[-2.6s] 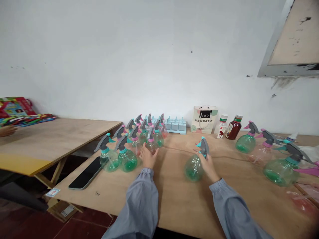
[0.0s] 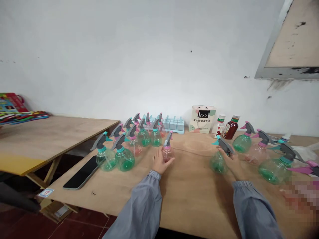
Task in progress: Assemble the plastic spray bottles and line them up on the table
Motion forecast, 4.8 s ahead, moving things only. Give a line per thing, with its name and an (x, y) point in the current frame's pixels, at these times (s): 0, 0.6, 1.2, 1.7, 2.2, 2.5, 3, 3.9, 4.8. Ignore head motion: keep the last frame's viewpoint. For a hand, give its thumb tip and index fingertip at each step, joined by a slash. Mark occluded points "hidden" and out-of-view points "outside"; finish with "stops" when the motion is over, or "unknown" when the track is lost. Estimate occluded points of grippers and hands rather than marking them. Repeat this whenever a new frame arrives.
green spray bottle: (220, 159) (221, 157) (228, 139) stops
pink spray bottle: (167, 150) (167, 149) (167, 150) (173, 155) (187, 164) (190, 164) (198, 172) hidden (191, 170)
green spray bottle: (156, 136) (156, 136) (156, 136) (156, 136) (156, 136) (155, 132) (166, 151) stops
left hand: (171, 158)/(163, 147) (171, 158)/(163, 147) (171, 159)/(163, 147) (176, 162)/(171, 150) (162, 140)/(153, 133) (161, 136)/(152, 130) (171, 157)/(161, 147) stops
right hand: (218, 147)/(218, 143) (216, 162)/(232, 156) (221, 142)/(236, 145) (207, 147)/(211, 144) (185, 154)/(190, 144) (188, 154)/(188, 148) (199, 147)/(192, 151) unknown

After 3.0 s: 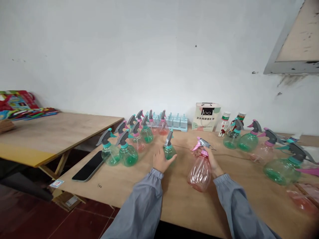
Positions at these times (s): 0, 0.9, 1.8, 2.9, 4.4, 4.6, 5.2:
pink spray bottle: (200, 170) hidden (194, 168) (241, 157) (244, 147) stops
green spray bottle: (169, 149) (169, 150) (169, 149) (169, 149) (184, 160) (192, 164) (191, 166)
left hand: (174, 155)/(164, 144) (174, 155)/(164, 144) (174, 155)/(164, 144) (173, 155)/(164, 145) (186, 165)/(181, 152) (185, 159)/(182, 146) (168, 128)/(167, 122)

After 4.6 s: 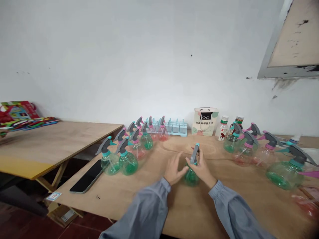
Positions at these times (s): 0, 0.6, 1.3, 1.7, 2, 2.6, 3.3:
pink spray bottle: (163, 131) (162, 128) (168, 152) stops
left hand: (186, 164)/(182, 152) (168, 134)/(166, 127) (173, 162)/(175, 152) stops
right hand: (186, 158)/(193, 145) (190, 159)/(190, 148) (197, 144)/(190, 141) (195, 148)/(189, 146) (196, 147)/(190, 148) (194, 149)/(188, 147) (197, 147)/(192, 146)

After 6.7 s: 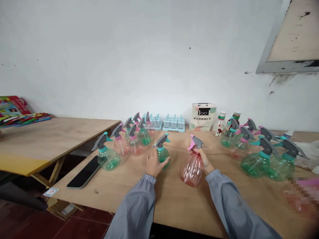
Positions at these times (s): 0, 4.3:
pink spray bottle: (192, 167) (275, 185)
green spray bottle: (161, 153) (187, 166)
left hand: (167, 157)/(158, 147) (144, 142)/(134, 137)
right hand: (193, 149)/(190, 147) (182, 156)/(183, 146)

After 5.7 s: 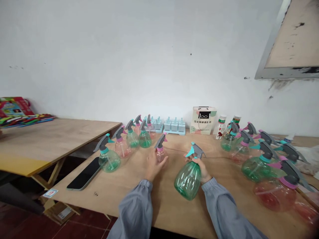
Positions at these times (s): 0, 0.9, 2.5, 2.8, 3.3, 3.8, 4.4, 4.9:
green spray bottle: (189, 177) (190, 166) (216, 138) stops
pink spray bottle: (159, 153) (160, 153) (160, 153) (161, 153) (181, 158) (184, 163) (196, 161) (191, 161)
green spray bottle: (145, 137) (145, 137) (145, 137) (145, 137) (145, 137) (146, 136) (163, 156) (164, 156)
left hand: (165, 157)/(159, 148) (165, 157)/(159, 148) (165, 157)/(159, 149) (165, 157)/(160, 149) (177, 165)/(174, 152) (150, 137)/(143, 130) (167, 160)/(160, 149) (168, 161)/(161, 150)
right hand: (192, 159)/(189, 153) (194, 153)/(193, 152) (209, 141)/(222, 141) (209, 141)/(224, 141) (175, 156)/(183, 142) (178, 151)/(178, 143) (194, 143)/(191, 141) (191, 142)/(189, 142)

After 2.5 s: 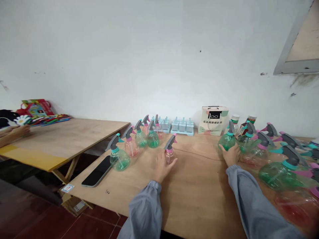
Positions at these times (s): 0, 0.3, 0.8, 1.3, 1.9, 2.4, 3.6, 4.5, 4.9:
pink spray bottle: (169, 154) (170, 154) (191, 160) (194, 166) (208, 164) (202, 164) (200, 165) hidden hidden
green spray bottle: (153, 137) (153, 137) (153, 137) (154, 137) (171, 157) stops
left hand: (174, 159)/(168, 150) (174, 158)/(168, 150) (187, 167)/(184, 154) (158, 137)/(151, 130) (175, 161)/(168, 150) stops
right hand: (220, 143)/(235, 143) (220, 143)/(237, 143) (185, 158)/(193, 143) (188, 153)/(188, 144) (206, 145)/(202, 143) (202, 144)/(200, 143) (200, 146)/(199, 146) unknown

